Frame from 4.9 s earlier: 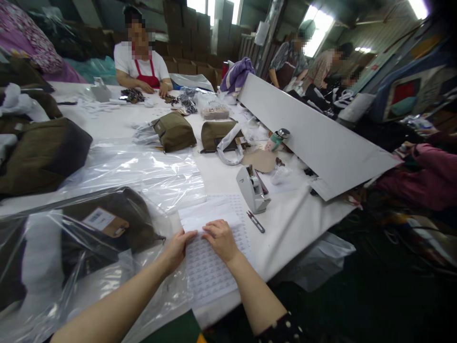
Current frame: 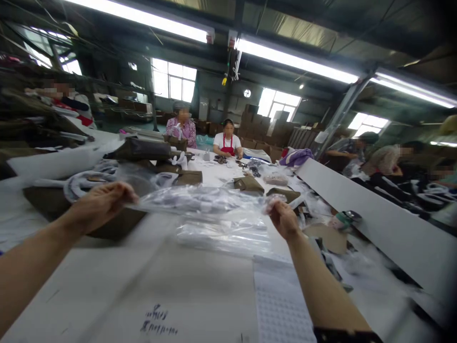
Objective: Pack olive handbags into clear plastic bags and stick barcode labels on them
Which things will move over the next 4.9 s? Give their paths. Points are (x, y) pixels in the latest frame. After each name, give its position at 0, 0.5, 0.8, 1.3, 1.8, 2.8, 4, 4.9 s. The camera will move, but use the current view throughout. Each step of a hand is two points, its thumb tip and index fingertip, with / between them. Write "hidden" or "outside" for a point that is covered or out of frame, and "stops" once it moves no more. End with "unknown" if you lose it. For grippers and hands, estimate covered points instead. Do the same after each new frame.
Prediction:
olive handbag: (200, 208) (197, 253) (196, 248) (200, 252) (200, 252) (200, 252) (200, 252) hidden
clear plastic bag: (200, 202) (194, 285) (195, 278) (195, 285) (192, 299) (204, 286) (193, 297) hidden
left hand: (129, 185)/(130, 190) (152, 276)/(163, 270) (209, 251)/(210, 235) (145, 283)/(166, 277) (119, 342)/(136, 341) (168, 271)/(178, 264) (190, 267)/(187, 270) unknown
right hand: (273, 199)/(270, 203) (241, 261)/(239, 249) (209, 250)/(213, 231) (208, 325)/(199, 307) outside outside outside (358, 279)/(355, 274)

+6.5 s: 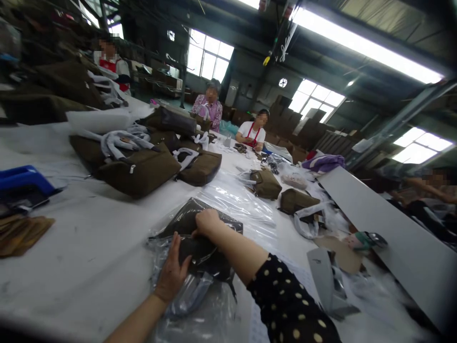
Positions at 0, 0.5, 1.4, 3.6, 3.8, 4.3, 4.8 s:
olive handbag: (200, 240) (213, 228) (212, 250) (214, 249) (210, 248) (207, 249) (218, 248)
clear plastic bag: (196, 265) (205, 257) (205, 262) (204, 259) (203, 261) (200, 261) (211, 262)
strip of clear tape: hidden hidden hidden (325, 287) (241, 260) (223, 231) hidden
left hand: (189, 256)/(181, 238) (201, 237)/(204, 224) (153, 297)/(158, 292) (199, 266)/(200, 245) (198, 267)/(197, 245) (196, 274)/(199, 256) (165, 250)/(170, 253)
right hand: (192, 230)/(199, 221) (230, 316)/(221, 308) (234, 294)/(227, 294) (324, 285)/(330, 297) (242, 261)/(246, 265) (226, 233)/(230, 222) (194, 309)/(187, 297)

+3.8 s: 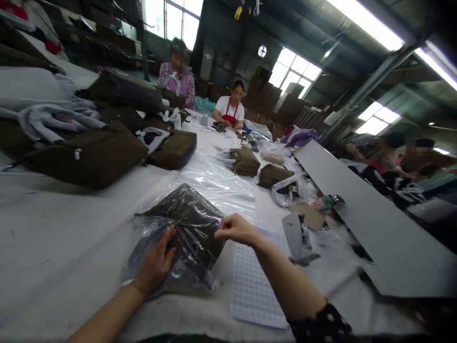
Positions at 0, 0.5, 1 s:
strip of clear tape: (215, 235) (198, 211) hidden
left hand: (174, 249)/(171, 228) (171, 256)/(172, 238) (132, 239)/(139, 240)
right hand: (216, 237)/(221, 239) (201, 213)/(205, 201) (171, 287)/(162, 278)

